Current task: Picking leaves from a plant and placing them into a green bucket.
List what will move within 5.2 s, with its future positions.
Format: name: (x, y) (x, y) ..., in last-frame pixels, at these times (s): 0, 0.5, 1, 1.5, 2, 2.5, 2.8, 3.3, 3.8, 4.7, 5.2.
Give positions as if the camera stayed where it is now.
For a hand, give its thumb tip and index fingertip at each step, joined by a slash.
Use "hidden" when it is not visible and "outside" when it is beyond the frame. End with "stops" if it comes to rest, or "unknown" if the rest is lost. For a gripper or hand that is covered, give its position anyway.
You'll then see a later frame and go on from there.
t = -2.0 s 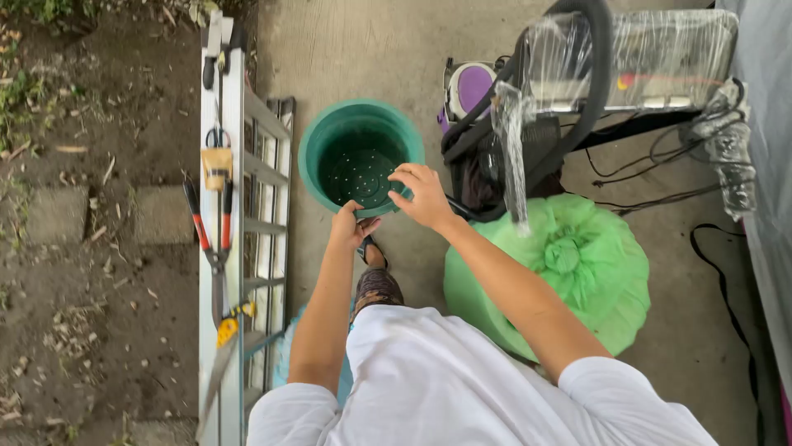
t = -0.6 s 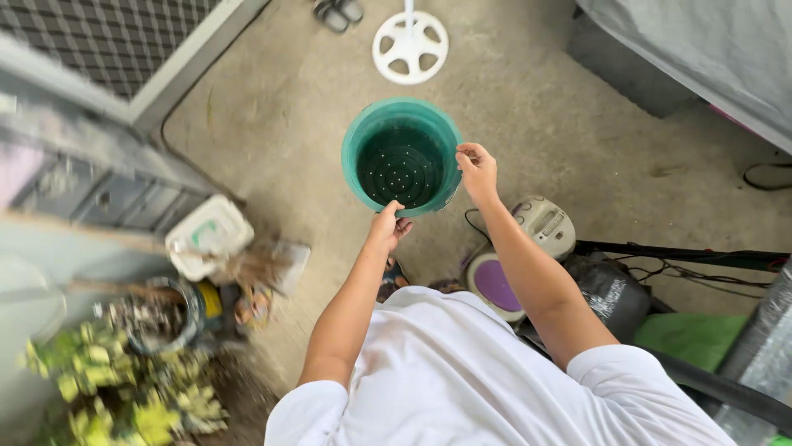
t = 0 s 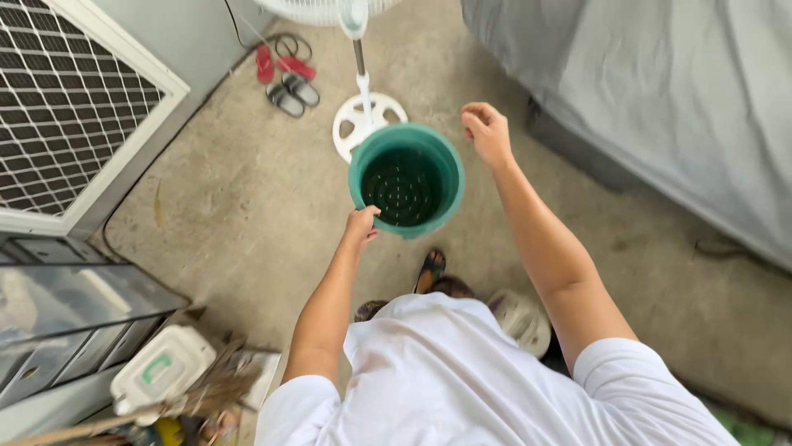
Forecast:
green plastic bucket: (406, 180) (419, 118) (398, 94) (380, 117) (351, 208) (303, 241) (296, 257) (313, 301) (317, 316) outside outside
white pedestal fan: (355, 31) (355, 31) (329, 32) (340, 13) outside (329, 112) (295, 164) (286, 256) (323, 248) (295, 310) hidden
left hand: (379, 208)/(376, 211) (385, 132)/(380, 144) (373, 113)/(371, 121) (370, 145)/(371, 152) (348, 240)/(351, 245) (298, 280)/(299, 283) (291, 298)/(296, 300) (304, 334)/(306, 337) (307, 350)/(312, 350) outside outside
right hand: (465, 114)/(461, 112) (422, 15)/(422, 12) (353, 8)/(351, 10) (337, 27)/(330, 12) (316, 53)/(310, 33) (340, 100)/(342, 73) (384, 153)/(393, 124) (434, 259)/(453, 233) (359, 226)/(373, 206) outside/(204, 432) outside

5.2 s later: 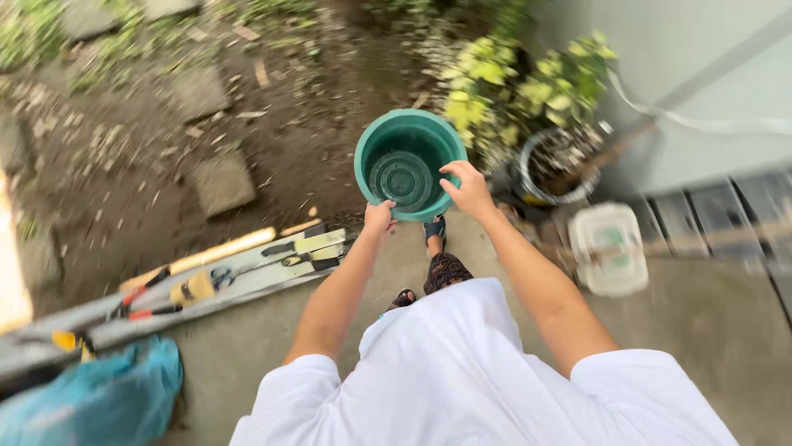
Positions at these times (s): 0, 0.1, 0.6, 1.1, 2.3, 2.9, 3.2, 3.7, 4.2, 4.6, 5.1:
green plastic bucket: (410, 165) (386, 145) (292, 110) (181, 37) outside outside outside outside outside outside outside
left hand: (393, 202)/(384, 201) (377, 187)/(368, 188) (314, 154)/(316, 159) (198, 72)/(201, 78) outside outside outside outside outside outside outside
right hand: (443, 180)/(444, 169) (417, 162)/(415, 151) (323, 93)/(316, 84) outside outside outside outside outside outside outside outside

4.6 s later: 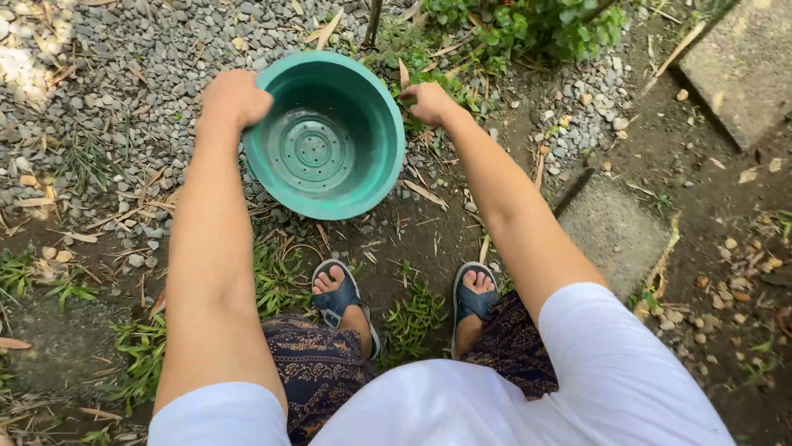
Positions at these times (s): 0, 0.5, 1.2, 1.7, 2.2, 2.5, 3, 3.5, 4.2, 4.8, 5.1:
green plastic bucket: (323, 136) (315, 131) (325, 99) (330, 102) (324, 74) (326, 63) (333, 52) (308, 110) (312, 106) (308, 103) (319, 112)
leafy green weed clump: (436, 89) (426, 102) (436, 89) (437, 80) (438, 82) (428, 68) (436, 73) (387, 25) (450, 71) (297, 132) (297, 132)
left hand: (258, 96)/(259, 86) (243, 97)/(238, 93) (267, 49)/(264, 42) (290, 47)/(283, 26) (256, 33)/(263, 7) (266, 29)/outside (282, 9)/outside (261, 91)/(247, 54) (261, 98)/(248, 64) (250, 102)/(236, 62) (275, 101)/(262, 63)
right hand: (413, 109)/(400, 96) (431, 90)/(432, 93) (449, 87)/(446, 82) (455, 56)/(458, 53) (454, 58)/(455, 55) (446, 49)/(445, 44) (456, 68)/(456, 64) (402, 31)/(404, 24) (469, 37)/(470, 32) (457, 42)/(451, 36) (451, 77)/(452, 72)

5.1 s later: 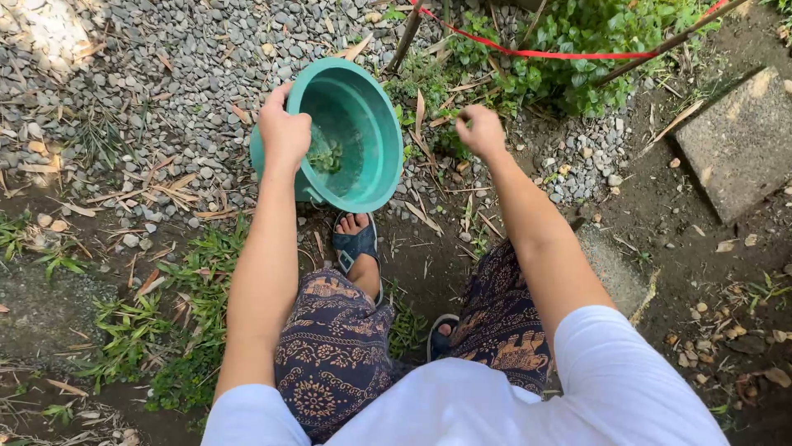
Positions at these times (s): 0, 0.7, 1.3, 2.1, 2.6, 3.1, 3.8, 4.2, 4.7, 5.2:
green plastic bucket: (338, 135) (304, 128) (316, 131) (334, 121) (324, 120) (328, 123) (303, 126) (308, 123) (294, 121) (311, 114)
weed tuft with dry leaf: hidden hidden hidden hidden hidden hidden hidden hidden (440, 71) (446, 97)
left hand: (300, 120)/(294, 85) (242, 133)/(229, 101) (254, 128)/(245, 97) (283, 103)/(286, 68) (266, 113)/(260, 78) (270, 109)/(269, 77) (244, 126)/(236, 87) (249, 122)/(236, 89) (230, 127)/(218, 91) (256, 105)/(248, 71)
right hand: (461, 118)/(463, 112) (415, 149)/(410, 142) (409, 121)/(410, 122) (417, 63)/(416, 66) (407, 146)/(403, 144) (420, 99)/(419, 94) (404, 125)/(398, 118) (400, 95)/(392, 85) (435, 82)/(434, 78) (434, 99)/(440, 98)

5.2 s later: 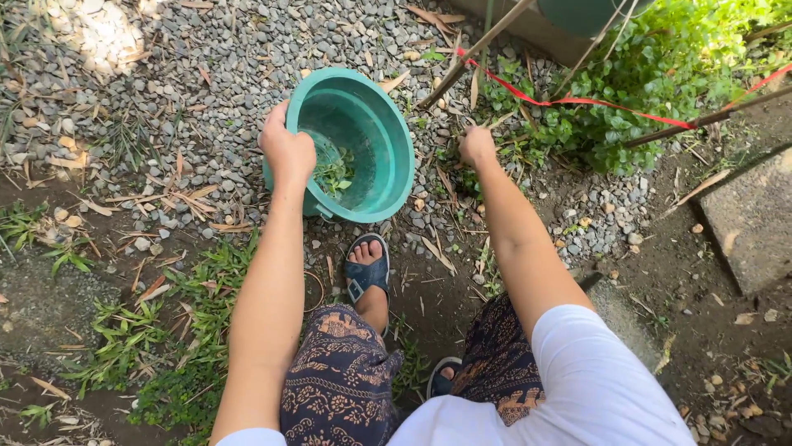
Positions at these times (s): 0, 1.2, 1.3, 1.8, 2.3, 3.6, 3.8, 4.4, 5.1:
green plastic bucket: (345, 146) (351, 140) (350, 139) (356, 139) (348, 133) (360, 132) (377, 148) (405, 155) (390, 156)
weed tuft with dry leaf: (470, 139) (477, 155) (476, 158) (378, 172) stops
left hand: (295, 133)/(292, 101) (304, 121)/(306, 91) (306, 118)/(304, 88) (340, 104)/(325, 85) (312, 109)/(309, 81) (333, 105)/(333, 79) (370, 121)/(367, 90) (365, 134)/(371, 102) (342, 136)/(346, 102)
right hand: (459, 139)/(464, 139) (483, 150)/(485, 145) (487, 136)/(491, 131) (398, 161)/(389, 136) (454, 117)/(449, 109) (467, 119)/(469, 116) (428, 158)/(425, 150) (487, 196)/(487, 181) (486, 138)/(486, 134)

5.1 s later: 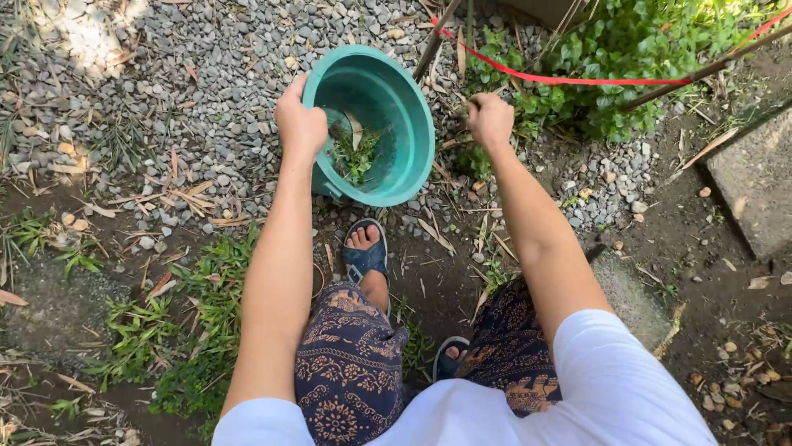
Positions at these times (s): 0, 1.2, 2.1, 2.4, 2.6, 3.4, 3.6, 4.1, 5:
green plastic bucket: (365, 128) (365, 128) (359, 124) (355, 125) (353, 129) (331, 122) (329, 121) (331, 119) (335, 114)
left hand: (312, 110)/(314, 74) (309, 112)/(308, 75) (299, 111)/(295, 75) (295, 118)/(294, 78) (296, 125)/(291, 86) (280, 110)/(278, 76) (273, 111)/(266, 76) (280, 109)/(274, 74) (282, 100)/(279, 66)
right hand: (469, 106)/(469, 102) (434, 140)/(438, 118) (471, 94)/(473, 93) (412, 92)/(405, 75) (427, 118)/(437, 112) (395, 95)/(394, 87) (408, 75)/(405, 65) (419, 107)/(414, 95) (424, 87)/(426, 89)

